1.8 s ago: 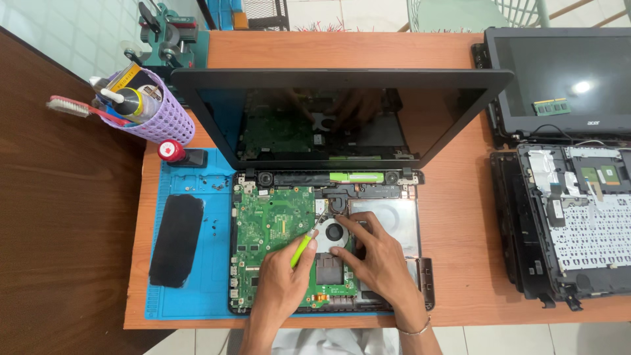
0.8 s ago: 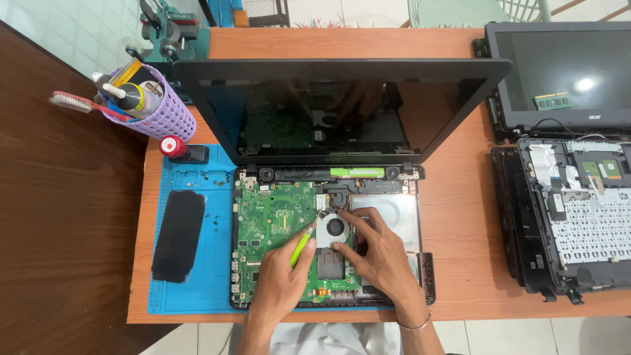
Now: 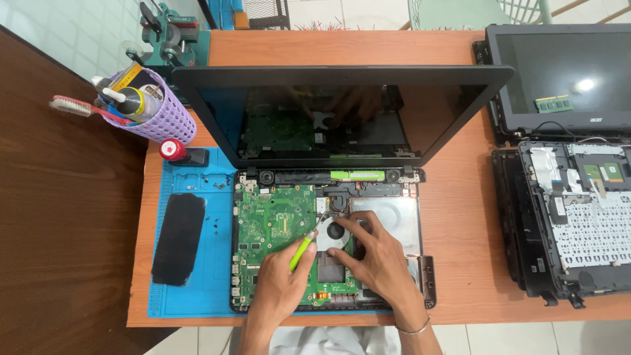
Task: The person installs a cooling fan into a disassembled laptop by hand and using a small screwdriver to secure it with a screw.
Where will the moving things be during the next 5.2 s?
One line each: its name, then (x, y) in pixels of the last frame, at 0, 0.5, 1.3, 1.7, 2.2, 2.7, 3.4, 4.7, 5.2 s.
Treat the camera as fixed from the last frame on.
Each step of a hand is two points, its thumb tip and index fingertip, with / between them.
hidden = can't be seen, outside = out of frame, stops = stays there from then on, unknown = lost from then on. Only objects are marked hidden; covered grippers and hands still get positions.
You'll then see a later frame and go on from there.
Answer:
small lime-green screwdriver: (302, 248) (304, 249) (305, 247) (304, 246) (303, 246) (304, 247) (305, 248) (283, 249) (285, 249)
left hand: (313, 245)/(313, 236) (315, 245)/(315, 239) (315, 243)/(315, 236) (314, 242)/(314, 231) (316, 244)/(315, 229) (316, 244)/(316, 229) (317, 244)/(317, 243) (296, 244)/(298, 226) (297, 244)/(299, 228)
right hand: (330, 252)/(337, 220) (329, 252)/(336, 218) (329, 253)/(336, 220) (330, 252)/(336, 220) (341, 252)/(344, 210) (345, 247)/(352, 225) (343, 245)/(341, 218) (321, 238)/(317, 210) (321, 237)/(318, 212)

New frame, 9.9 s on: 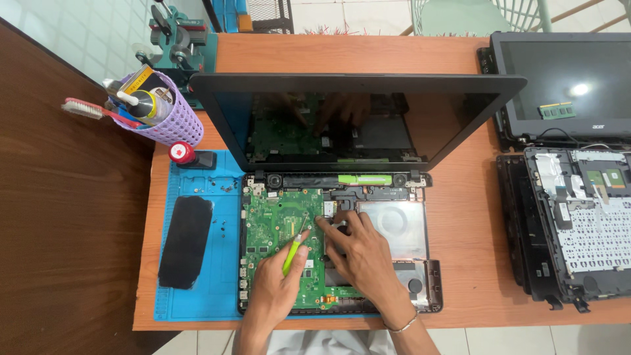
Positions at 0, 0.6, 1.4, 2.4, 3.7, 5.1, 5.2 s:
small lime-green screwdriver: (293, 252) (293, 253) (292, 253) (293, 253) (268, 248) (278, 247) (278, 247)
left hand: (306, 248)/(306, 231) (305, 248)/(307, 231) (304, 248)/(306, 231) (304, 248)/(305, 231) (271, 247)/(276, 242) (279, 248)/(285, 240) (279, 248)/(285, 240)
right hand: (328, 244)/(319, 218) (328, 243)/(318, 216) (329, 243)/(316, 219) (344, 240)/(346, 220) (330, 257)/(333, 228) (333, 257)/(332, 229) (337, 256)/(335, 226)

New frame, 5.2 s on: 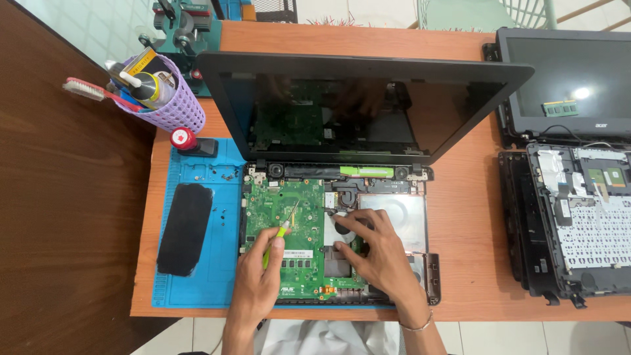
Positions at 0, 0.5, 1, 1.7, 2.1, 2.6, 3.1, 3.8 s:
small lime-green screwdriver: (278, 238) (279, 238) (281, 242) (315, 247) (314, 247) (313, 246) (251, 239) (181, 260)
left hand: (279, 238)/(285, 230) (280, 240)/(286, 232) (298, 250)/(288, 235) (324, 247)/(323, 232) (321, 249)/(323, 230) (323, 245)/(322, 231) (245, 244)/(248, 238) (187, 257)/(185, 248)
right hand: (337, 248)/(335, 218) (332, 251)/(337, 223) (333, 252)/(341, 221) (351, 243)/(357, 223) (351, 243)/(356, 218) (352, 242)/(358, 219) (324, 243)/(328, 221) (257, 239)/(255, 217)

